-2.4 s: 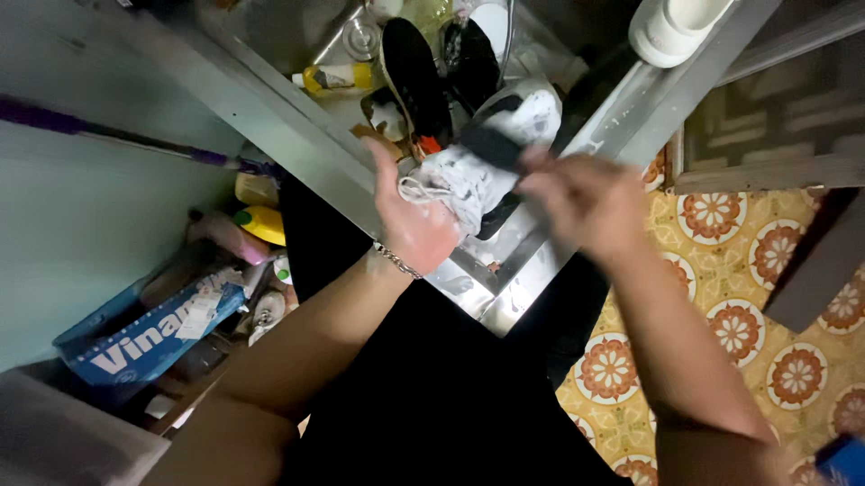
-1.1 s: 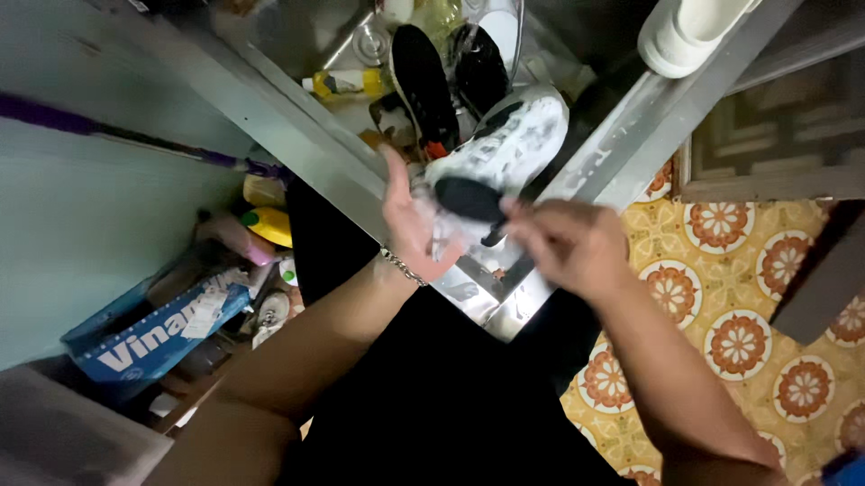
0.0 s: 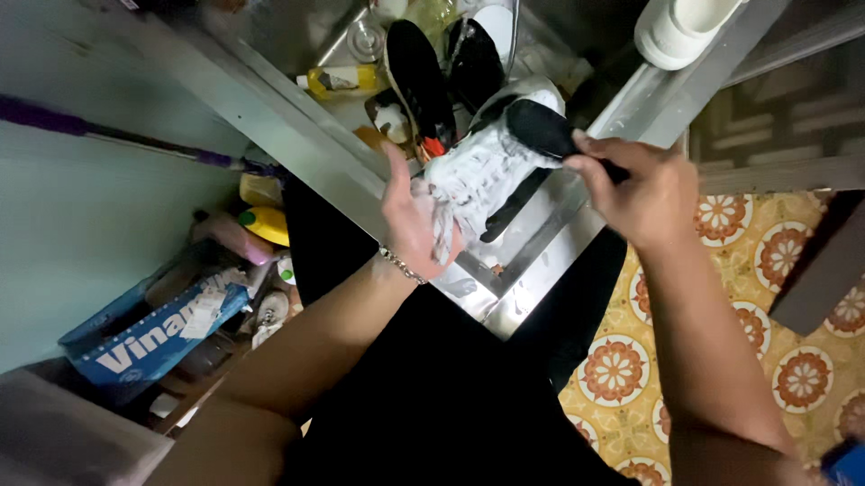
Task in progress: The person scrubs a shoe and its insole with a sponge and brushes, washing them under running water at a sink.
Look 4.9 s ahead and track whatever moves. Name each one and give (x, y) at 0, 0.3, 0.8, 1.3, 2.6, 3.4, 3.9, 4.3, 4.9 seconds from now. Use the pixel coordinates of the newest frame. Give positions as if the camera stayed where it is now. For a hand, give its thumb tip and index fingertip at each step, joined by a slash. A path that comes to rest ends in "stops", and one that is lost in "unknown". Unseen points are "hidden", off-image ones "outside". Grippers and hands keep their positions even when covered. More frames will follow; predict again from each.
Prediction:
black and grey New Balance sneaker: (487, 162) (484, 161) (493, 155) (494, 152) (497, 158) (500, 178) (495, 174) (485, 161) (492, 164)
black scrub brush: (543, 131) (540, 132) (494, 185) (470, 187) (473, 196) (507, 177) (551, 156) (511, 167) (504, 176)
left hand: (383, 149)/(476, 138) (375, 157)/(476, 136) (372, 158)/(478, 142) (368, 157)/(478, 140) (377, 155)/(486, 138) (403, 177)/(488, 160) (383, 162)/(486, 149) (376, 157)/(469, 131) (379, 156)/(482, 143)
right hand: (569, 152)/(583, 146) (566, 156)/(577, 154) (521, 211)/(532, 212) (503, 215)/(513, 214) (506, 218)/(515, 219) (533, 206)/(536, 213) (578, 184)/(581, 182) (532, 191)/(537, 195) (539, 197)/(540, 205)

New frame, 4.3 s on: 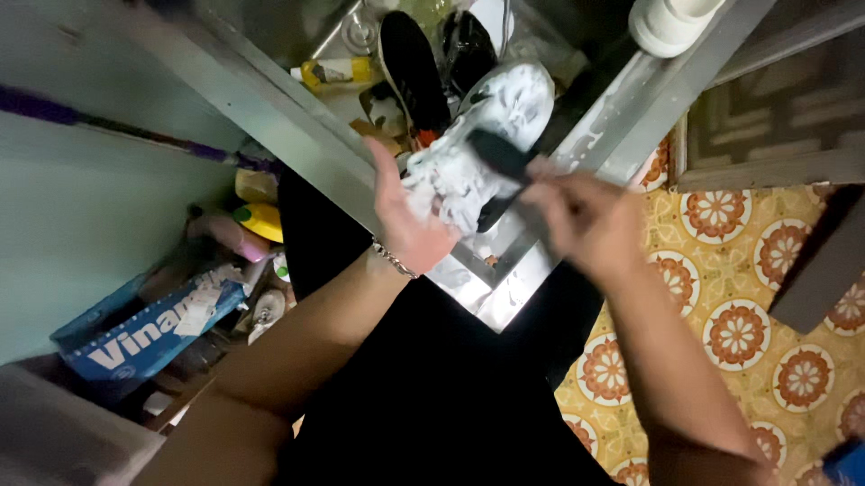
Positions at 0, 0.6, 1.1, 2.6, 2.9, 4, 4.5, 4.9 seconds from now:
black and grey New Balance sneaker: (476, 149) (483, 151) (478, 157) (480, 72) (479, 70) (503, 8) outside outside
black scrub brush: (501, 155) (495, 164) (524, 147) hidden hidden hidden hidden hidden
left hand: (366, 145)/(459, 119) (368, 144)/(472, 131) (357, 153)/(470, 134) (407, 68)/(462, 61) (434, 51)/(473, 48) (467, 21)/(489, 26) outside/(488, 5) outside
right hand: (523, 179)/(529, 184) (529, 184)/(531, 193) (558, 170)/(561, 175) (512, 115)/(530, 91) (545, 37)/(510, 53) outside outside outside

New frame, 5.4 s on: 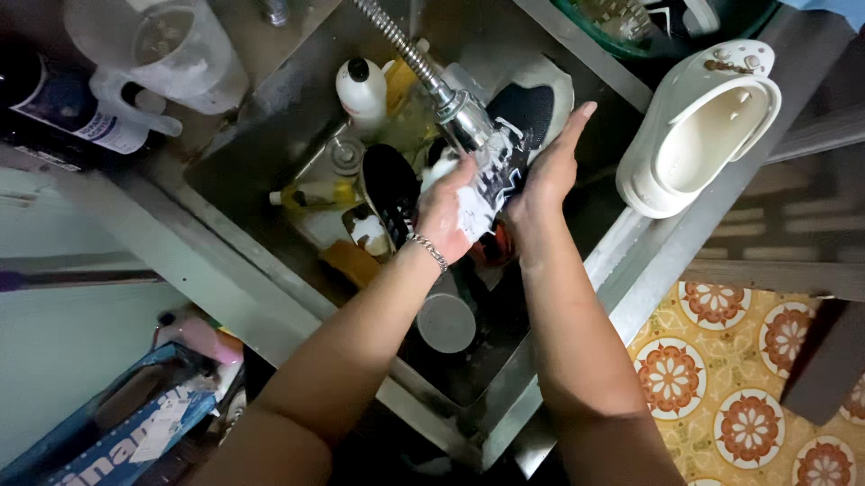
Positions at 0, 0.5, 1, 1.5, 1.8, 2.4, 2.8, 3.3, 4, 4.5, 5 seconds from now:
black and grey New Balance sneaker: (503, 149) (525, 135) (527, 130) (540, 126) (542, 123) (495, 114) (502, 113) (524, 106) (533, 137) (571, 178) (532, 201)
left hand: (477, 147)/(489, 147) (500, 142)/(500, 146) (509, 137)/(501, 135) (517, 135)/(504, 183) (528, 149)/(491, 179) (494, 127)/(486, 145) (502, 121)/(493, 134) (530, 154)/(500, 123) (479, 148)/(496, 115) (459, 149)/(468, 144) (468, 218)/(453, 227)
right hand: (586, 74)/(539, 119) (613, 84)/(562, 121) (611, 80)/(561, 116) (622, 77)/(575, 110) (626, 67)/(575, 104) (514, 106)/(513, 78) (519, 103)/(515, 78) (555, 92)/(539, 90) (581, 112)/(536, 104) (625, 180)/(593, 146) (552, 228)/(602, 164)

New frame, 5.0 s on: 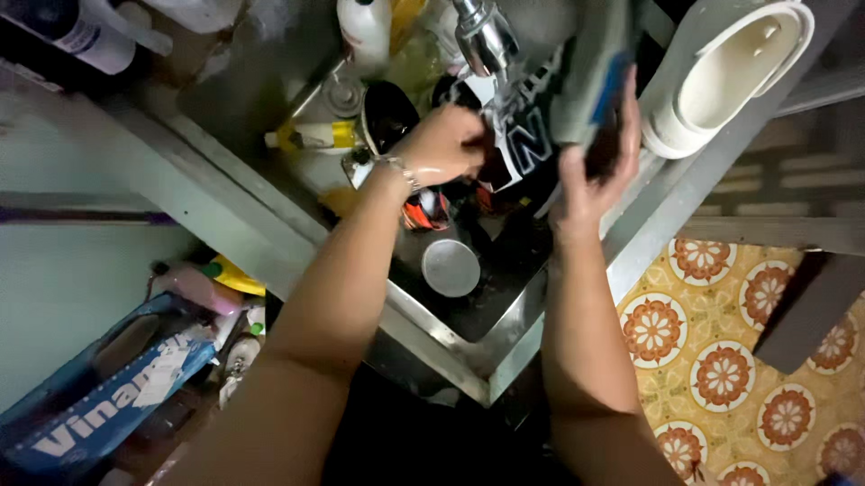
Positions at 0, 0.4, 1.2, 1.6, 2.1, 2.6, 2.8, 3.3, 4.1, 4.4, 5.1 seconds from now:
black and grey New Balance sneaker: (554, 121) (566, 127) (550, 97) (532, 115) (424, 138) (448, 138) stops
grey insole: hidden hidden (478, 109) (382, 131) (319, 173) (316, 154) (311, 162) (310, 163) (344, 265) (369, 297) (515, 326)
yellow wooden brush: hidden hidden hidden hidden hidden hidden hidden (508, 63) hidden hidden (548, 273)
chrome flexible faucet: (484, 38) (484, 38) (484, 38) (484, 38) (484, 38) (484, 38) (484, 38) (451, 70) (443, 79) (443, 79) hidden
left hand: (476, 156)/(461, 164) (513, 144)/(499, 157) (486, 129)/(490, 125) (358, 132)/(354, 146) (296, 236)/(284, 211) (300, 215)/(286, 208) (302, 218)/(290, 210) (298, 220)/(287, 209) (314, 306)/(314, 288) (332, 345)/(327, 317) (482, 363)/(511, 326)
right hand: (570, 155)/(627, 85) (610, 124)/(611, 115) (598, 91)/(578, 99) (582, 79)/(600, 80) (470, 95)/(475, 108) (531, 137)/(543, 137) (513, 113)/(533, 127) (457, 81)/(487, 66) (454, 275)/(460, 274) (459, 276)/(464, 271) (536, 289)/(532, 270)

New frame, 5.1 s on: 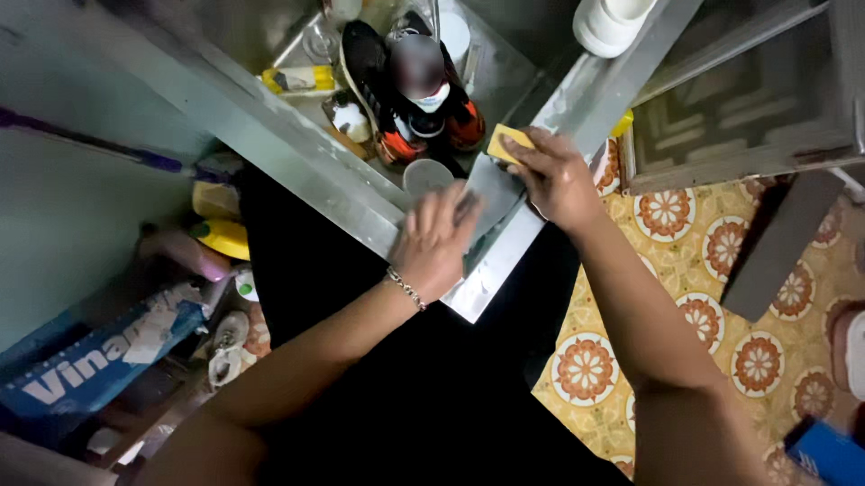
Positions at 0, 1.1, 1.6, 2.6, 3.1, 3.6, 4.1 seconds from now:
grey insole: (487, 200) (491, 179) (482, 198) (489, 192) (489, 180) (495, 173) (495, 168)
yellow wooden brush: (511, 146) (470, 189) (502, 149) (528, 144) (494, 181) (471, 198) (474, 181)
left hand: (460, 240)/(482, 198) (480, 244)/(481, 229) (482, 243)/(486, 223) (483, 238)/(479, 225) (481, 239)/(475, 232) stops
right hand: (502, 164)/(497, 144) (468, 207)/(475, 212) (506, 166)/(508, 168) (529, 169)/(529, 162) (505, 207)/(503, 205) (466, 220)/(464, 209) (479, 206)/(478, 205)

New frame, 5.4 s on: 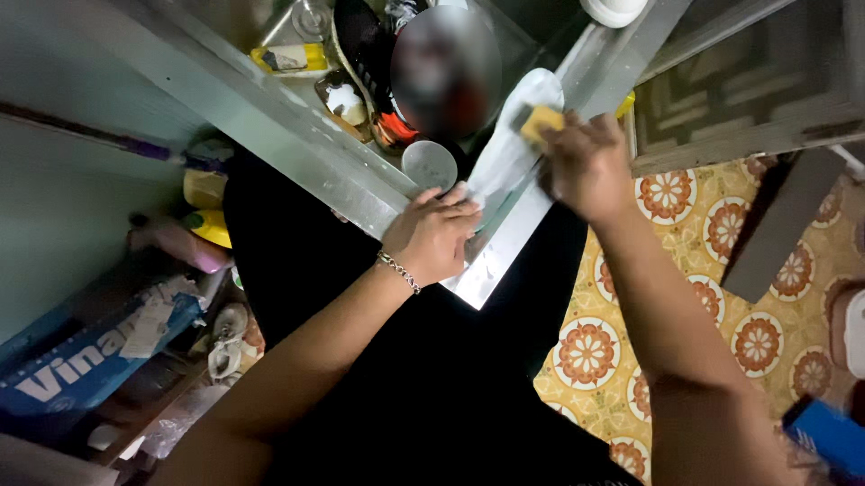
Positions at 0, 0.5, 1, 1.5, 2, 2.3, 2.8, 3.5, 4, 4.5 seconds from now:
yellow wooden brush: (543, 126) (524, 135) (500, 160) (478, 195) (479, 209) (489, 194) (470, 212) (490, 171) (499, 162) (498, 173)
left hand: (471, 233)/(483, 219) (482, 228)/(482, 224) (475, 230)/(475, 233) (475, 237)/(445, 142) (472, 231)/(443, 133) (474, 235)/(448, 141) (474, 235)/(451, 144) (473, 235)/(438, 137) (473, 232)/(435, 134) (472, 234)/(442, 139)
right hand: (542, 150)/(541, 152) (517, 155)/(521, 155) (504, 187)/(504, 184) (490, 217)/(486, 215) (481, 219)/(482, 219) (503, 209)/(494, 209) (482, 228)/(470, 226) (489, 203)/(493, 203) (497, 180)/(497, 178) (499, 188)/(502, 188)

